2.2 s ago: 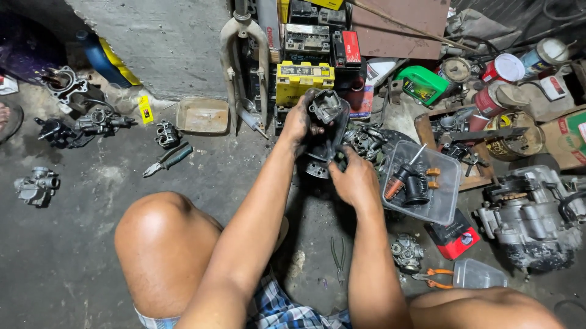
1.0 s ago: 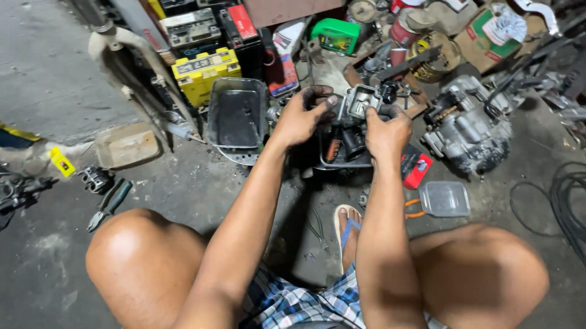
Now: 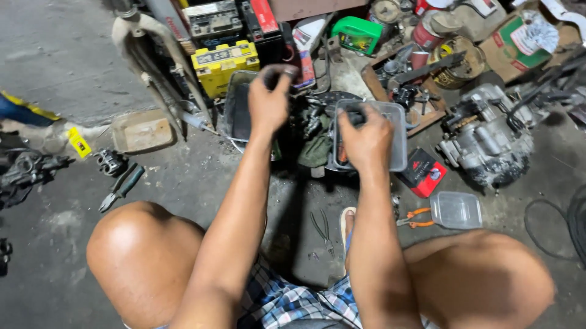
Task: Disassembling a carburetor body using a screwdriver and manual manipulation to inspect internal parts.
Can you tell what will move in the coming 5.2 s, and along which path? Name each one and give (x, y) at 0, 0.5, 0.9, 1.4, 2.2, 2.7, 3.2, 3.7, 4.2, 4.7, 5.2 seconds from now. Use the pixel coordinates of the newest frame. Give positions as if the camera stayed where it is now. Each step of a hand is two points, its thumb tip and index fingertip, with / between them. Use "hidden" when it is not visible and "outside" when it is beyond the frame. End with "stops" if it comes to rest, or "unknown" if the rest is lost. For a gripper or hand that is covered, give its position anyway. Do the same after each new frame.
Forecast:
silver carburetor float bowl: (380, 129) (365, 135) stops
green-handled brush: (276, 149) (267, 152) (263, 156) (270, 145) (268, 144) (269, 142) (265, 141) (261, 127) (261, 136) (261, 145) (261, 154)
bunch of small screws and jets: hidden hidden hidden hidden hidden (250, 109) (253, 110) (257, 109) (245, 103) (240, 102) (250, 104)
left hand: (292, 73)/(292, 70) (252, 118)/(247, 109) (249, 130)/(251, 124) (249, 128)/(253, 130) (251, 128)/(256, 128) (252, 111)/(255, 105) (259, 113)/(257, 103) (261, 120)/(261, 110) (249, 108)/(248, 104) (244, 105)/(244, 100) (254, 106)/(252, 98)
right hand: (340, 116)/(347, 114) (264, 138)/(272, 131) (263, 135)/(270, 130) (270, 147)/(277, 136) (272, 148)/(277, 133) (275, 145)/(282, 132) (272, 147)/(281, 133) (268, 127)/(274, 114) (266, 128)/(271, 128) (261, 134)/(265, 129) (261, 107)/(261, 102)

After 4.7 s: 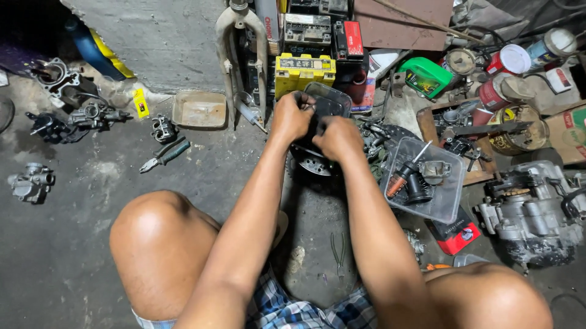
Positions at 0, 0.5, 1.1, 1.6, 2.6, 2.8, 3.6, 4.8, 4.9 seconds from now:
left hand: (312, 109)/(313, 104) (322, 112)/(322, 104) (314, 99)/(315, 91) (315, 96)/(318, 88) (312, 95)/(314, 89) (310, 95)/(313, 89) (312, 96)/(314, 89) (311, 91)/(313, 87) (309, 90)/(312, 86)
right hand: (319, 140)/(323, 136) (330, 115)/(330, 111) (310, 143)/(315, 135) (312, 141)/(316, 137) (310, 144)/(316, 137) (311, 146)/(317, 142) (315, 145)/(318, 140) (320, 112)/(320, 96) (318, 116)/(320, 99)

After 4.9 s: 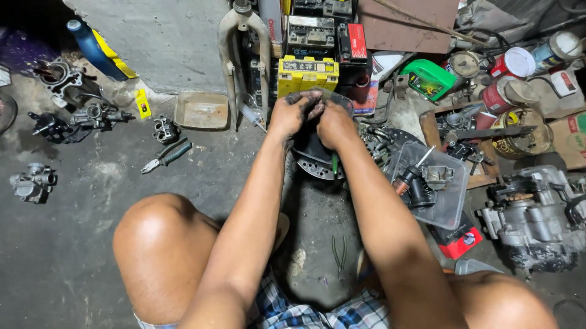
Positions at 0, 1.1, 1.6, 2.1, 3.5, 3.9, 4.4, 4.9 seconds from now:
right hand: (322, 122)/(325, 105) (314, 130)/(317, 112) (331, 96)/(341, 75) (331, 98)/(337, 78) (331, 116)/(335, 116) (333, 115)/(335, 116) (320, 145)/(330, 134) (323, 151)/(324, 145)

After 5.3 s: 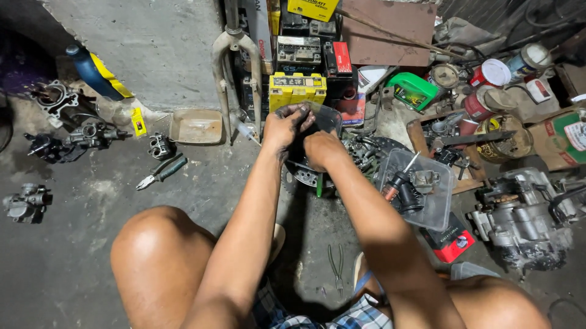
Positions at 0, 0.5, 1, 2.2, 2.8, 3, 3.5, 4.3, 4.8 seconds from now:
left hand: (308, 107)/(306, 107) (305, 109)/(303, 106) (300, 108)/(298, 106) (299, 107)/(296, 109) (300, 107)/(298, 109) (299, 108)/(297, 110) (301, 108)/(299, 110) (285, 95)/(304, 105) (301, 106)/(304, 103)
right hand: (314, 160)/(314, 156) (305, 147)/(316, 144) (310, 127)/(315, 111) (301, 160)/(306, 150) (320, 156)/(315, 150) (315, 151)/(313, 146) (310, 130)/(315, 130) (312, 135)/(321, 138) (321, 129)/(321, 128)

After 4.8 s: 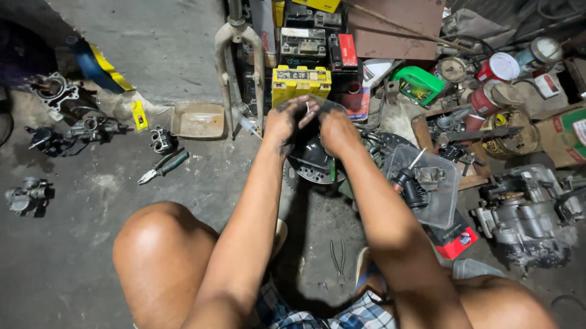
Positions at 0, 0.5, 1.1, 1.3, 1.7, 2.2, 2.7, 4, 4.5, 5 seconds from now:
left hand: (304, 100)/(307, 98) (305, 101)/(313, 105) (284, 92)/(314, 98) (280, 91)/(310, 96) (285, 93)/(308, 95) (286, 92)/(306, 95) (290, 97)/(301, 98) (288, 95)/(307, 95) stops
right hand: (324, 123)/(324, 123) (328, 103)/(326, 97) (337, 108)/(333, 102) (327, 129)/(326, 128) (316, 127)/(324, 115) (319, 141)/(328, 130) (317, 116)/(316, 101) (312, 159)/(317, 149) (311, 152)/(314, 148) (315, 161)/(319, 146)

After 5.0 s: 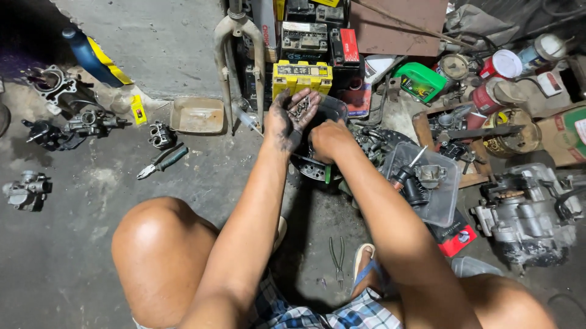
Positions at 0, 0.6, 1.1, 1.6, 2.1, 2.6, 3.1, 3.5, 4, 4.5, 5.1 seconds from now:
right hand: (316, 158)/(320, 143) (319, 146)/(322, 138) (312, 136)/(320, 136) (319, 122)/(325, 123) (306, 119)/(313, 106) (315, 132)/(323, 127) (325, 113)/(334, 109) (320, 117)/(328, 116) (312, 152)/(318, 148) (308, 148)/(317, 139) (309, 150)/(315, 140)

